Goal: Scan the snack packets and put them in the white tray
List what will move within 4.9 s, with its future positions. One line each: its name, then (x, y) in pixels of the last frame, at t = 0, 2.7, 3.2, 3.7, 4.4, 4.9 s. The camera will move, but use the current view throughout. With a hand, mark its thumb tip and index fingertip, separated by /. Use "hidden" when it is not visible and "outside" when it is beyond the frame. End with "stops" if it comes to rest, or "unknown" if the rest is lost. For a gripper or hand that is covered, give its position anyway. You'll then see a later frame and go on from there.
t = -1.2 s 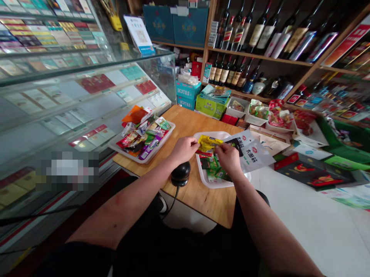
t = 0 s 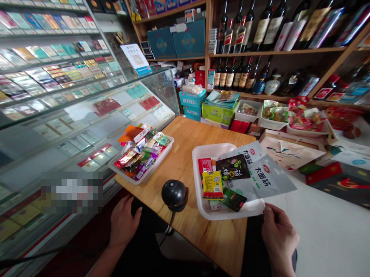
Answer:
left hand: (139, 206)/(133, 198) (124, 207)/(114, 203) (123, 207)/(114, 203) (129, 195)/(125, 186) (139, 179)/(134, 178) (139, 178)/(138, 176)

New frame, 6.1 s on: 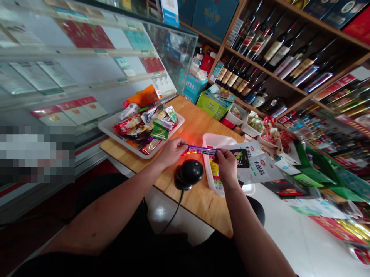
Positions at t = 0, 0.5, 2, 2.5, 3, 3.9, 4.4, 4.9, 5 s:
small green and purple snack stick: (162, 124) (162, 124) (162, 124) (162, 124) (163, 123) (182, 130) (194, 141) (197, 150) (197, 152)
left hand: (188, 146)/(187, 148) (189, 150)/(189, 151) (183, 133)/(186, 131) (157, 126)/(157, 116) (157, 126)/(155, 120) (176, 128)/(173, 122) (186, 142)/(187, 136) (188, 148)/(193, 146) (188, 149)/(192, 148)
right hand: (217, 150)/(216, 151) (217, 153)/(216, 154) (216, 178)/(216, 177) (205, 146)/(204, 145) (173, 129)/(173, 127) (190, 131)/(190, 130) (202, 144)/(203, 140) (206, 153)/(207, 150) (206, 154)/(207, 151)

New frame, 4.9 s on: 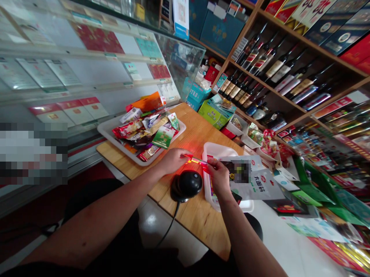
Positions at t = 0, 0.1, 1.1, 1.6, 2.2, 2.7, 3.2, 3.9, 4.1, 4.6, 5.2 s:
small green and purple snack stick: (197, 161) (197, 162) (204, 163) (209, 171) (211, 176) hidden hidden hidden hidden hidden hidden
green and white snack packet: (164, 137) (164, 137) (164, 137) (164, 137) (164, 137) (164, 137) (164, 137) (167, 137) (166, 137) (167, 139) (180, 145)
left hand: (189, 158)/(193, 157) (189, 159)/(193, 158) (196, 159)/(196, 160) (203, 163)/(201, 168) (205, 161)/(207, 168) (189, 151)/(188, 154) (165, 139)/(162, 131) (169, 144)/(165, 140) (168, 144)/(166, 141) (170, 144)/(167, 141) (176, 148)/(180, 145)
right hand: (206, 164)/(207, 162) (206, 166)/(207, 163) (210, 167)/(211, 166) (215, 176)/(216, 174) (213, 182)/(213, 180) (211, 164)/(211, 162) (193, 156)/(193, 154) (171, 146)/(172, 145) (169, 147)/(170, 146) (171, 147)/(172, 144) (186, 152)/(187, 148)

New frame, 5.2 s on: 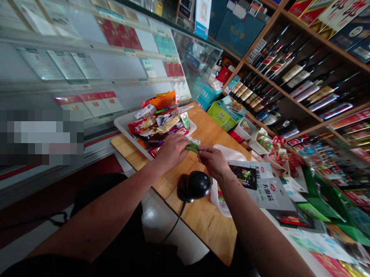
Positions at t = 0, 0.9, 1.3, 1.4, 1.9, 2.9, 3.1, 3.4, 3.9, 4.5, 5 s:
green and white snack packet: (193, 145) (202, 151) (204, 153) (206, 153) (208, 152) (203, 167) (206, 167) (210, 163) (206, 155) (204, 155) (203, 154)
left hand: (188, 148)/(192, 145) (199, 150)/(196, 154) (199, 153)/(194, 156) (200, 153)/(198, 155) (202, 153)/(200, 156) (205, 155)/(198, 159) (206, 156)/(199, 160) (205, 155)/(200, 159) (203, 153)/(201, 154) (202, 151)/(196, 155) (204, 156)/(201, 156)
right hand: (198, 153)/(198, 149) (205, 157)/(205, 157) (210, 156)/(210, 159) (212, 156)/(212, 159) (217, 153)/(215, 153) (211, 166)/(211, 170) (215, 165)/(214, 168) (218, 159)/(217, 162) (216, 153)/(213, 154) (210, 157)/(209, 156) (209, 157)/(207, 158)

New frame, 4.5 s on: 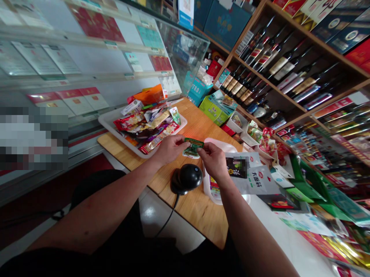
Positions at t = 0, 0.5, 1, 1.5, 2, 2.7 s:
right hand: (199, 149)/(198, 148) (198, 149)/(196, 151) (196, 151)/(195, 153) (200, 149)/(200, 155) (201, 150)/(201, 156) (214, 146)/(204, 150)

